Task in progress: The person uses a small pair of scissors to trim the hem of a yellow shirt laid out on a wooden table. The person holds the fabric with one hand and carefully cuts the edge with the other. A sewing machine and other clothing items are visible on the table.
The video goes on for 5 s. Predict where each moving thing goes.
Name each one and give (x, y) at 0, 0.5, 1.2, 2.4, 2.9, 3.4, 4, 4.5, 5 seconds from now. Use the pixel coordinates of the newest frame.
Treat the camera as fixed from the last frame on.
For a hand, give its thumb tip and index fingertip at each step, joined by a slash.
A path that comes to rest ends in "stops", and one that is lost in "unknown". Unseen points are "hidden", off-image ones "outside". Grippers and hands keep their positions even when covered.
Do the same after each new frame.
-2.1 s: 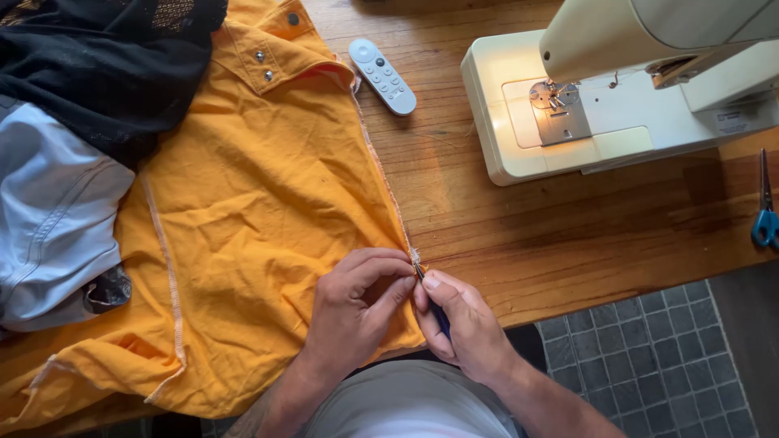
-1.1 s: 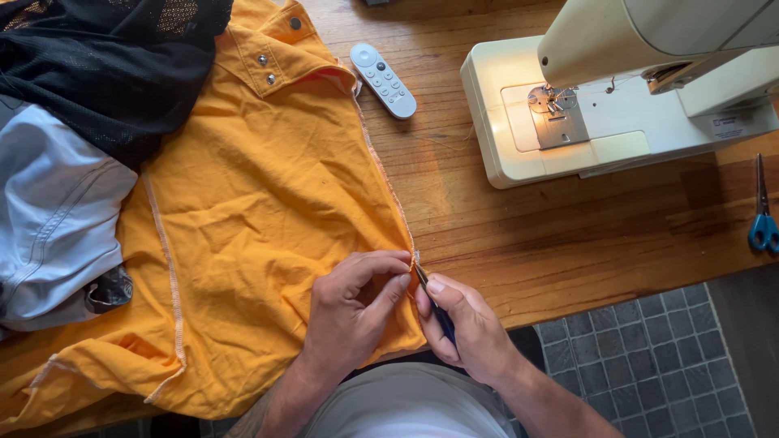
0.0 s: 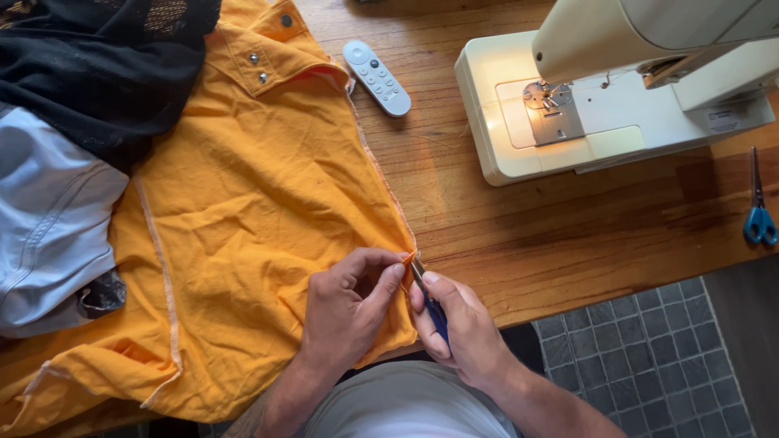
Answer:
yellow shirt: (257, 215) (256, 213) (255, 214) (256, 218) (257, 221) (260, 172) (252, 145) (255, 185) (246, 180)
small blue thread snips: (431, 303) (429, 301) (427, 301) (459, 287) (461, 264) (465, 272) (480, 295) (437, 284) (427, 288)
left hand: (399, 268)/(404, 263) (400, 268)/(405, 263) (401, 270)/(405, 263) (396, 264)/(398, 265) (382, 283)/(386, 272) (295, 234)/(312, 228) (374, 230)/(366, 218) (389, 239)/(373, 236) (394, 242)/(388, 238)
right hand: (428, 275)/(414, 306) (425, 274)/(416, 304) (424, 276)/(419, 305) (468, 265)/(432, 277) (426, 266)/(431, 279) (434, 266)/(435, 278) (443, 308)/(458, 318) (442, 284)/(413, 297) (407, 293)/(425, 267)

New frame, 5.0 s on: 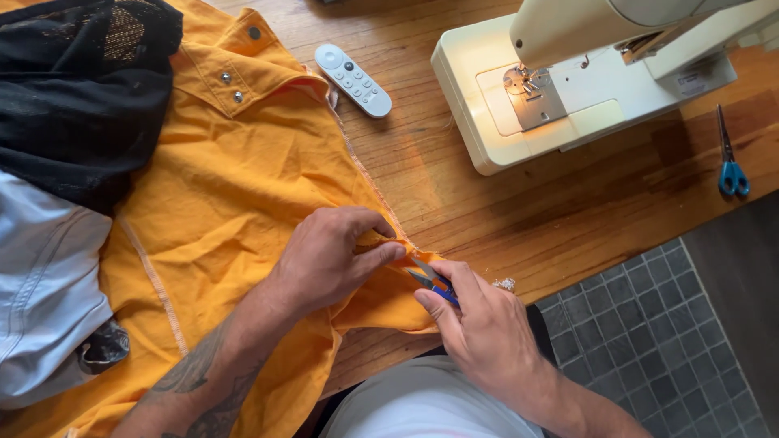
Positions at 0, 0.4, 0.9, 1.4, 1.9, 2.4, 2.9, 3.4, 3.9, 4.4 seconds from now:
small blue thread snips: (439, 288) (443, 276) (440, 273) (442, 272) (451, 264) (438, 274) (446, 263) (437, 264) stops
left hand: (402, 248)/(394, 244) (407, 247)/(398, 244) (406, 246)/(397, 242) (406, 244)/(397, 241) (403, 244)/(396, 239) (392, 223)/(385, 221) (390, 227)/(383, 225) (389, 228)/(387, 227) stops
right hand: (422, 296)/(434, 268) (426, 276)/(439, 266) (424, 269)/(434, 265) (426, 272)/(437, 262) (431, 265)/(444, 253) (420, 272)/(431, 260) (428, 264)/(435, 253) (421, 260)/(427, 255) (425, 261)/(431, 254) (419, 257)/(423, 255)

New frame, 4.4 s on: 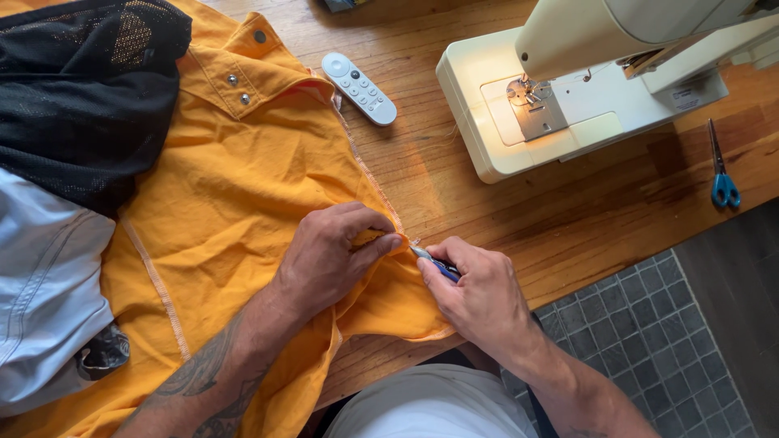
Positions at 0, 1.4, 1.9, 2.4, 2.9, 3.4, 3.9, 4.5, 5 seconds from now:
yellow shirt: (243, 204) (241, 207) (240, 211) (238, 210) (206, 210) (159, 180) (90, 276) (119, 237) (108, 239)
small blue thread snips: (443, 268) (445, 265) (446, 262) (443, 262) (436, 226) (365, 165) (318, 103) (332, 181) (342, 242)
left hand: (397, 237)/(394, 235) (394, 231)/(386, 227) (395, 227)/(387, 223) (398, 231)/(390, 226) (342, 178)/(340, 174) (251, 204)/(268, 165) (231, 153)/(226, 152) (281, 235)/(277, 240) (262, 239)/(251, 248)
right hand: (423, 264)/(427, 261) (424, 264)/(429, 259) (426, 260)/(432, 261) (421, 259)/(429, 258) (402, 230)/(418, 193) (333, 170)/(334, 169) (285, 93)/(289, 89) (311, 134)/(302, 142) (319, 216)/(321, 264)

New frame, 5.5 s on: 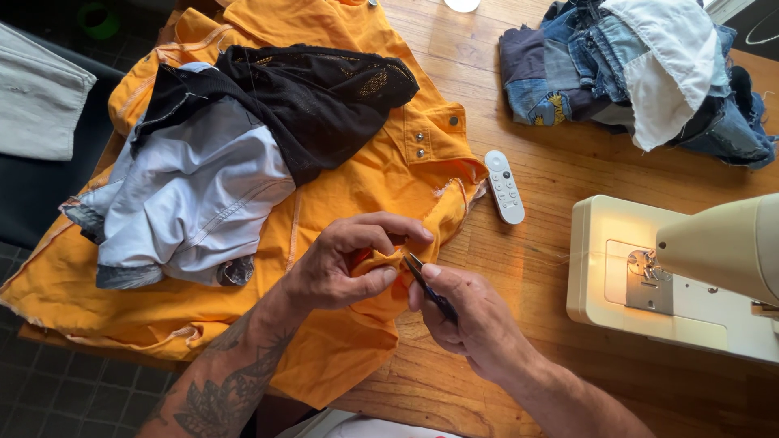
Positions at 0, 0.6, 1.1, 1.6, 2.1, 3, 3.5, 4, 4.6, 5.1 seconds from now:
small blue thread snips: (435, 292) (435, 293) (441, 296) (436, 297) (436, 297) (436, 295) (464, 277) (440, 274) (438, 274) (434, 276)
left hand: (398, 267)/(385, 270) (400, 272)/(389, 274) (393, 275)/(386, 276) (395, 274)/(384, 274) (398, 278)/(394, 279) (398, 285)/(390, 284) (390, 284)/(383, 282) (397, 288)/(397, 289) (396, 290)/(393, 290) (396, 291)/(390, 292)
right hand: (429, 267)/(414, 307) (428, 266)/(417, 308) (429, 271)/(423, 309) (423, 273)/(421, 314) (421, 273)/(421, 310) (424, 273)/(421, 312) (444, 294)/(462, 258) (448, 280)/(430, 250) (440, 277)/(430, 251) (446, 274)/(431, 257)

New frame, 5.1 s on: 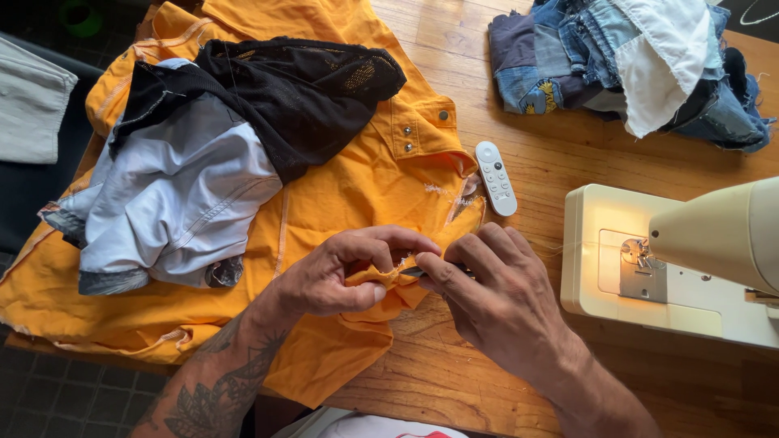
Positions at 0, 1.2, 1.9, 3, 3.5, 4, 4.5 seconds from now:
right hand: (436, 271)/(420, 254) (428, 275)/(422, 250) (430, 278)/(421, 254) (441, 278)/(419, 261) (432, 280)/(415, 259) (433, 280)/(416, 259) (424, 285)/(415, 259)

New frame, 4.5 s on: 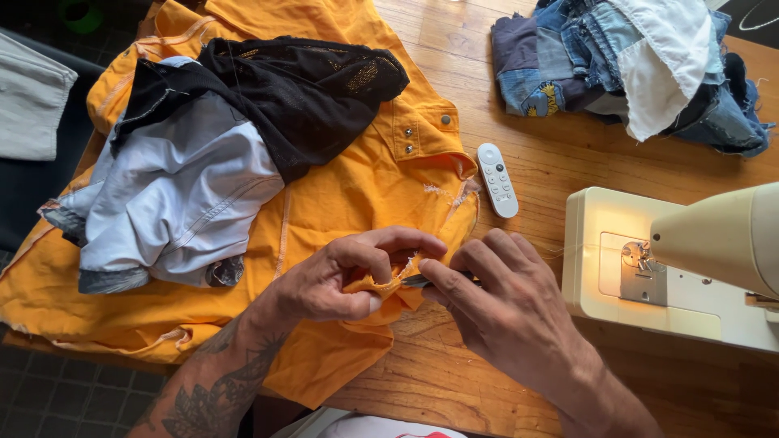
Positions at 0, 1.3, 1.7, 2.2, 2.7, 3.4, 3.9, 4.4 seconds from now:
left hand: (380, 301)/(374, 300) (374, 302)/(366, 303) (373, 305)/(367, 306) (371, 307)/(367, 307) stops

